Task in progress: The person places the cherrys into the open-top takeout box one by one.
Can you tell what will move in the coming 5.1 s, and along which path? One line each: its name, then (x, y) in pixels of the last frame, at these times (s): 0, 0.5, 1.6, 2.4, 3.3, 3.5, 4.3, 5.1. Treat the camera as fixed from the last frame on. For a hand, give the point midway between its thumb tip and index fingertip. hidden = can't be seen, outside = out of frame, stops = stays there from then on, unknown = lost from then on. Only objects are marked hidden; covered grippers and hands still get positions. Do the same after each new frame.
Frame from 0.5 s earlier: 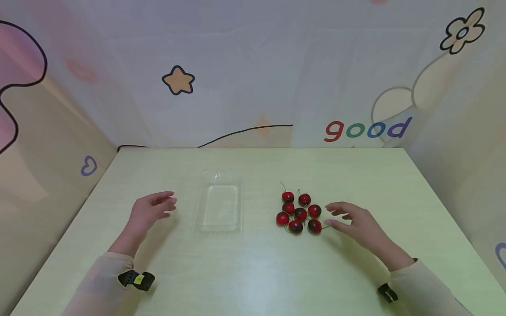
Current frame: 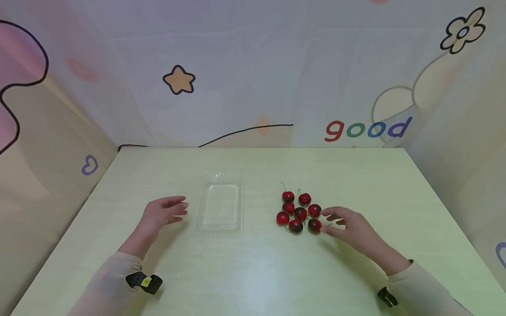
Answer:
dark red cherry: (315, 226) (315, 226) (315, 226) (314, 226) (316, 226) (316, 226) (311, 210) (294, 190)
right hand: (318, 218) (315, 219) (312, 222) (312, 224) (313, 223) (313, 224) (309, 209) (293, 190)

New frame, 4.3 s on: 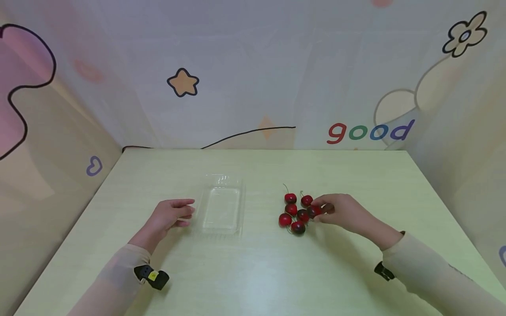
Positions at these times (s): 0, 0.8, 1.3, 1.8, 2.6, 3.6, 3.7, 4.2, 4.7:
dark red cherry: (313, 212) (296, 192) (282, 175) (257, 173) (237, 172) (214, 181) (213, 182) (212, 186) (213, 189)
right hand: (311, 211) (296, 192) (283, 175) (260, 173) (241, 173) (219, 181) (218, 182) (217, 186) (219, 189)

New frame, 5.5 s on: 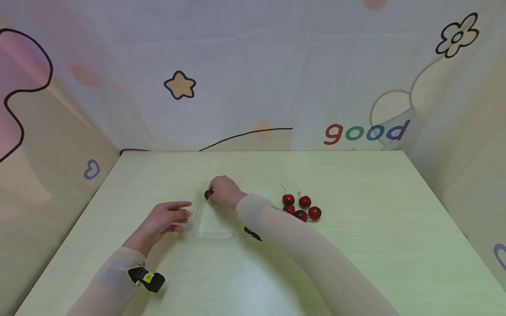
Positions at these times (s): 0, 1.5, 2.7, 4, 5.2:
right hand: (216, 193) (217, 192) (221, 181) (253, 185) (299, 202)

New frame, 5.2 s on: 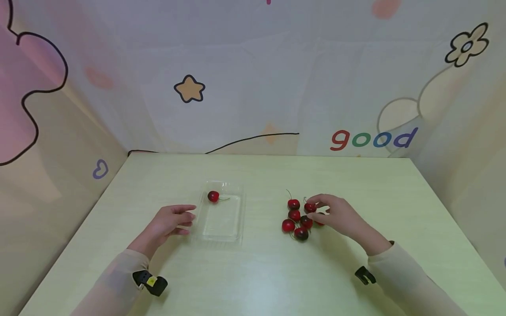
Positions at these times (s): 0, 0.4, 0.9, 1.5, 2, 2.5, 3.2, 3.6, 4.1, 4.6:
dark red cherry: (319, 221) (319, 221) (319, 221) (319, 219) (320, 219) (319, 219) (322, 215) (325, 212) (328, 210) (334, 205)
right hand: (305, 207) (314, 211) (318, 212) (317, 213) (316, 214) (316, 215) (318, 213) (321, 210) (323, 208) (329, 202)

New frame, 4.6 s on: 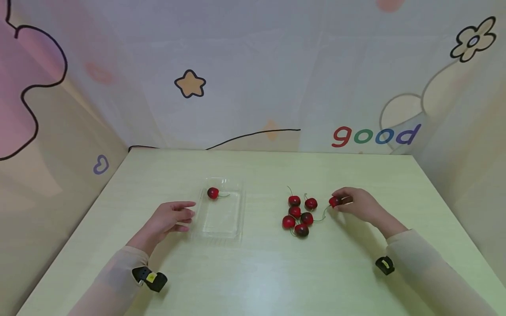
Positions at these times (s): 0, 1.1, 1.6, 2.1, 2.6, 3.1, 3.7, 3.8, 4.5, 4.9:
dark red cherry: (335, 202) (320, 182) (309, 180) (297, 178) (283, 176) (271, 173) (255, 168) (253, 168) (236, 177) (230, 186)
right hand: (330, 199) (317, 181) (307, 179) (296, 178) (284, 175) (272, 172) (257, 169) (255, 168) (240, 176) (235, 184)

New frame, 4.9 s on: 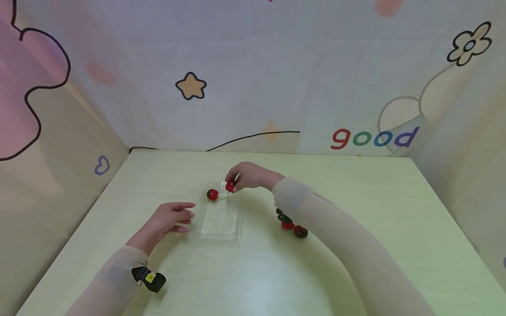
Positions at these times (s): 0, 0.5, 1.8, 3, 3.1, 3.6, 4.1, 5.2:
dark red cherry: (230, 187) (227, 194) (232, 198) (234, 197) stops
right hand: (234, 185) (232, 192) (238, 195) (239, 195) (239, 194) (236, 190) (236, 186) (258, 180)

